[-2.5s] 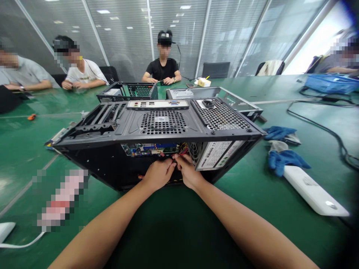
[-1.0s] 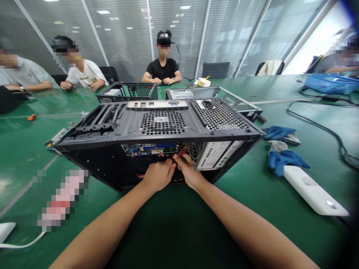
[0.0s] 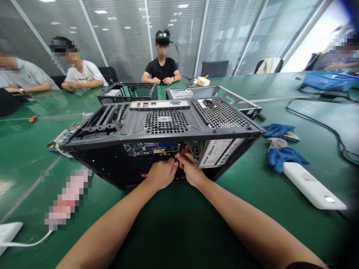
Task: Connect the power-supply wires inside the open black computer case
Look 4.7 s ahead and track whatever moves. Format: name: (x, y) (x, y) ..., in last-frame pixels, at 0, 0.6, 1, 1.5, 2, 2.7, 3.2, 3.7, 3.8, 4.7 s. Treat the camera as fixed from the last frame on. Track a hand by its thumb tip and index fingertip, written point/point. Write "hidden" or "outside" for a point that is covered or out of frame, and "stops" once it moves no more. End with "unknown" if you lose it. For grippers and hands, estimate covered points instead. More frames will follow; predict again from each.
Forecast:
left hand: (176, 164)/(173, 165) (175, 164)/(172, 164) (175, 164)/(173, 165) (175, 165)/(172, 165) (176, 163)/(175, 167) (176, 165)/(173, 166) (177, 164)/(175, 169) (176, 165)/(172, 166) (176, 165)/(173, 166) (181, 159)/(181, 168)

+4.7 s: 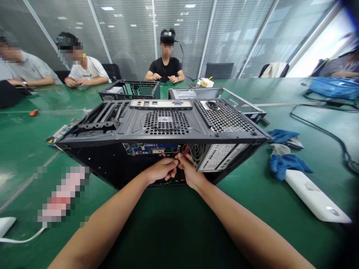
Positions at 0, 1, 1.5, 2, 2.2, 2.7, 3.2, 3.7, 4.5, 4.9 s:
left hand: (180, 160)/(180, 169) (180, 162)/(177, 170) (177, 163)/(171, 162) (176, 163)/(171, 163) (176, 163)/(170, 163) (178, 163)/(177, 169) (178, 162)/(177, 168) (180, 164)/(177, 168) (179, 163)/(178, 171) (176, 163)/(175, 167)

